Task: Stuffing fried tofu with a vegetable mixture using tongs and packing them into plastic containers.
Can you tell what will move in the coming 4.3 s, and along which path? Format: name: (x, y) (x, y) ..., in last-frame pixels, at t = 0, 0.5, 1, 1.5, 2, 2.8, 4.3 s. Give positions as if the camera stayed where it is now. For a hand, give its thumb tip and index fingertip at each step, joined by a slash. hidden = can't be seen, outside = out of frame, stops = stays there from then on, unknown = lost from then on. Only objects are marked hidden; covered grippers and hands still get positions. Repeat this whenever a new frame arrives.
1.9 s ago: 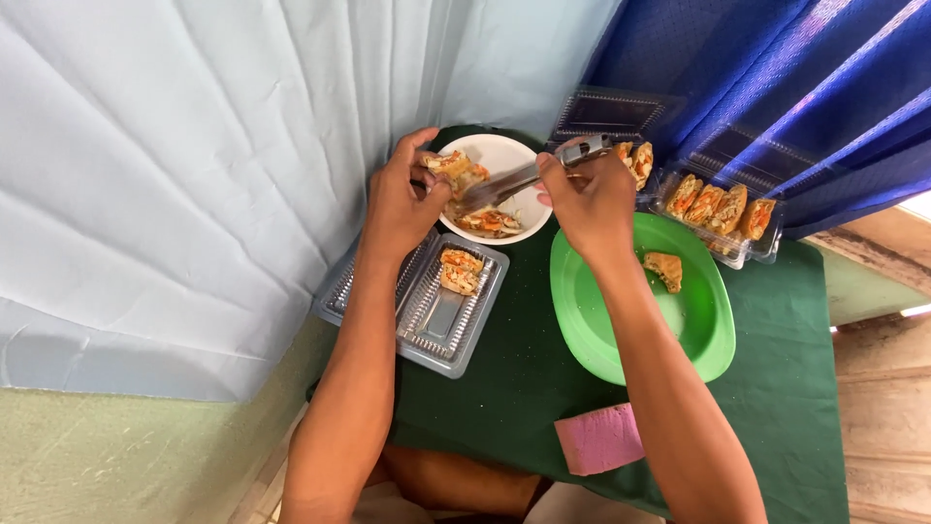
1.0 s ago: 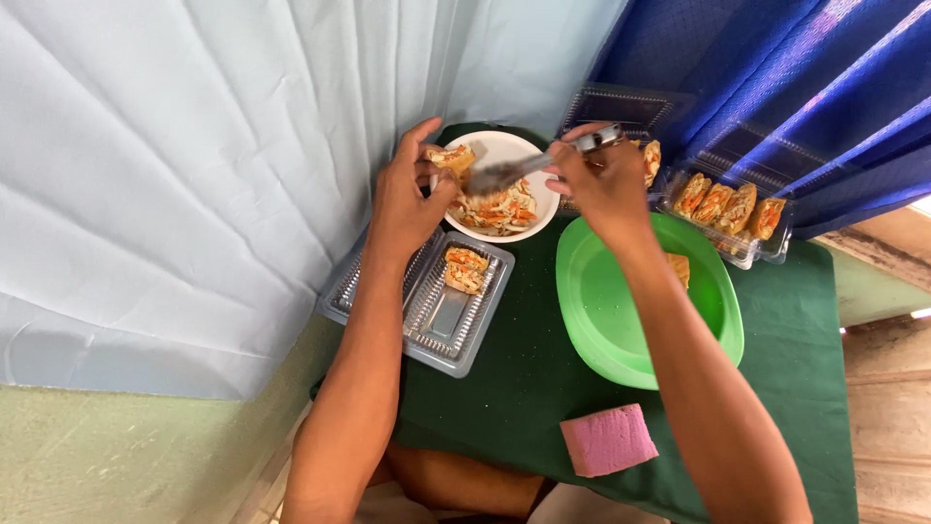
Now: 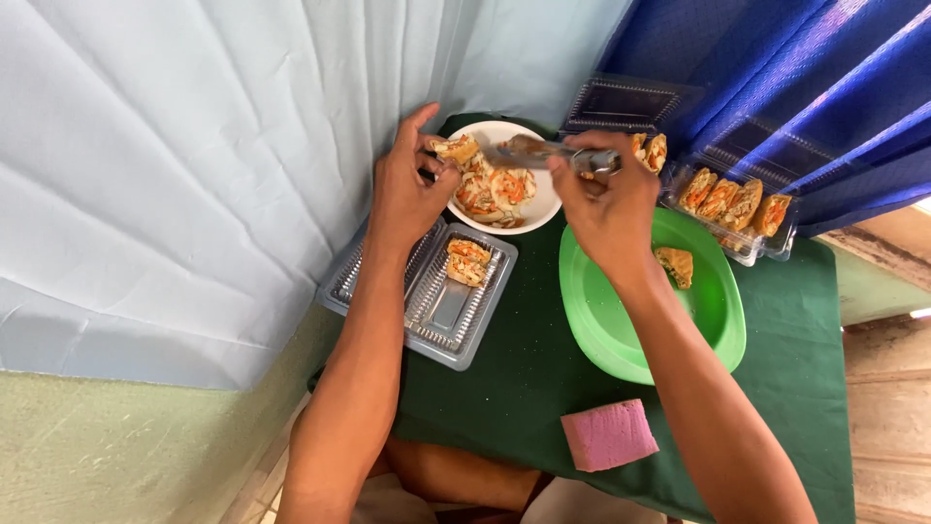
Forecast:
metal tongs: (553, 154) (612, 145) (565, 163) (613, 145) (565, 164) (629, 127) (567, 154)
stuffed fried tofu piece: (457, 150) (463, 153) (464, 151) (466, 154) (466, 152) (470, 161) (479, 163)
left hand: (449, 167)/(434, 107) (455, 173)/(448, 117) (461, 170)/(457, 138) (459, 175)/(451, 130) (458, 175)/(454, 134) (454, 183)/(463, 131) (471, 179)/(470, 140)
right hand: (558, 161)/(574, 147) (628, 140)/(638, 129) (573, 158)/(583, 145) (637, 133)/(647, 123) (577, 157)/(587, 142) (662, 117)/(675, 93) (613, 137)/(602, 156)

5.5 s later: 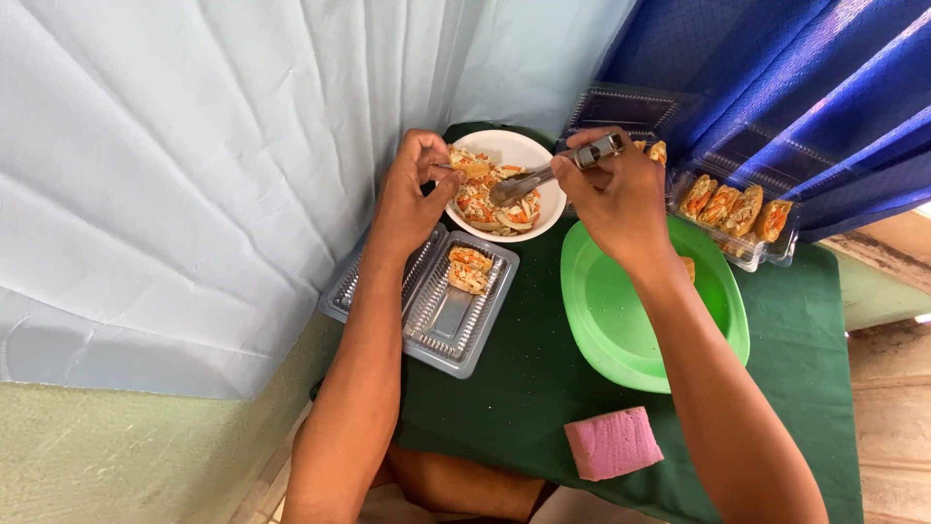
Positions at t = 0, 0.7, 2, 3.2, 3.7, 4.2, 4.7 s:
metal tongs: (554, 169) (554, 167) (567, 158) (536, 209) (541, 202) stops
stuffed fried tofu piece: (470, 167) (471, 171) (475, 173) (447, 243) (454, 303) (458, 307) (454, 293)
left hand: (457, 179)/(453, 142) (461, 178)/(457, 157) (464, 191)/(466, 148) (438, 266)/(436, 228) (441, 323)/(445, 291) (445, 333)/(445, 302) (439, 329)/(433, 283)
right hand: (595, 166)/(604, 156) (563, 159)/(573, 146) (615, 144)/(610, 146) (578, 228)/(602, 210) (504, 323)/(513, 296) (493, 323)/(504, 284) (500, 322)/(512, 292)

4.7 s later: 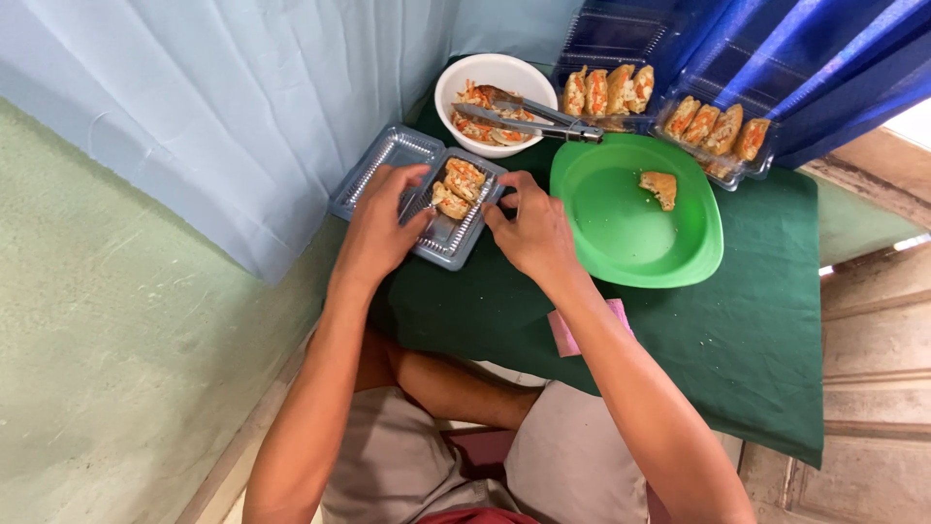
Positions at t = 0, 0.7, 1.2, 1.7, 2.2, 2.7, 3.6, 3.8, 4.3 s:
left hand: (433, 216)/(427, 171) (562, 147)/(561, 139) (534, 137)/(530, 105) (575, 198)/(596, 163) (562, 214)/(554, 179) stops
right hand: (488, 211)/(500, 187) (552, 176)/(535, 123) (543, 170)/(515, 116) (649, 194)/(624, 172) (594, 206)/(565, 191) (635, 214)/(623, 222) (622, 164)/(607, 145) (657, 214)/(651, 215) (650, 188)/(633, 193)

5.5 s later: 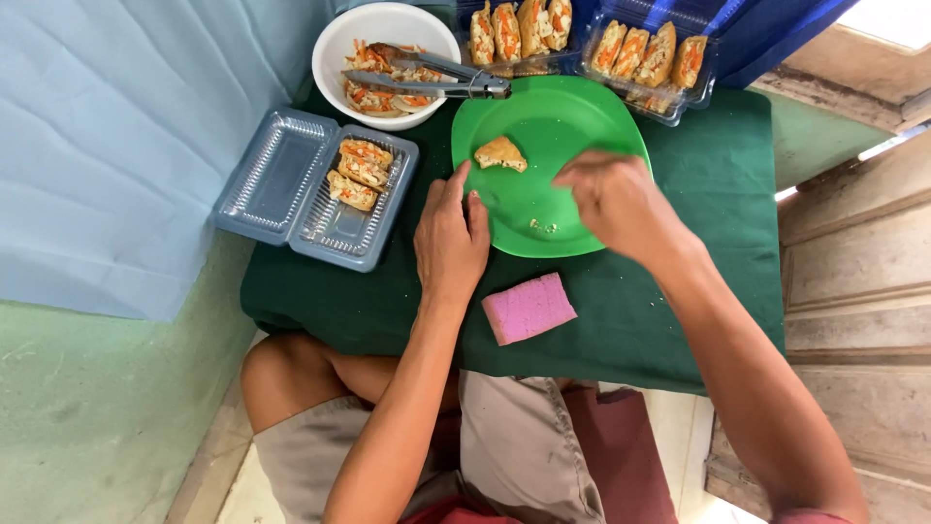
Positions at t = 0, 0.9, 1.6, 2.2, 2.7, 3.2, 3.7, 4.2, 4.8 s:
left hand: (474, 197)/(468, 162) (470, 199)/(468, 168) (468, 201)/(458, 166) (421, 206)/(430, 200) (470, 231)/(484, 226) (392, 129)/(387, 135) (324, 74)/(340, 70) (339, 111)/(367, 28) (491, 210)/(483, 169)
right hand: (585, 188)/(563, 198) (534, 243)/(520, 238) (512, 218)/(503, 198) (481, 172)/(470, 153) (502, 223)/(489, 208) (429, 79)/(413, 65) (381, 63)/(378, 61) (410, 88)/(384, 60) (493, 191)/(471, 183)

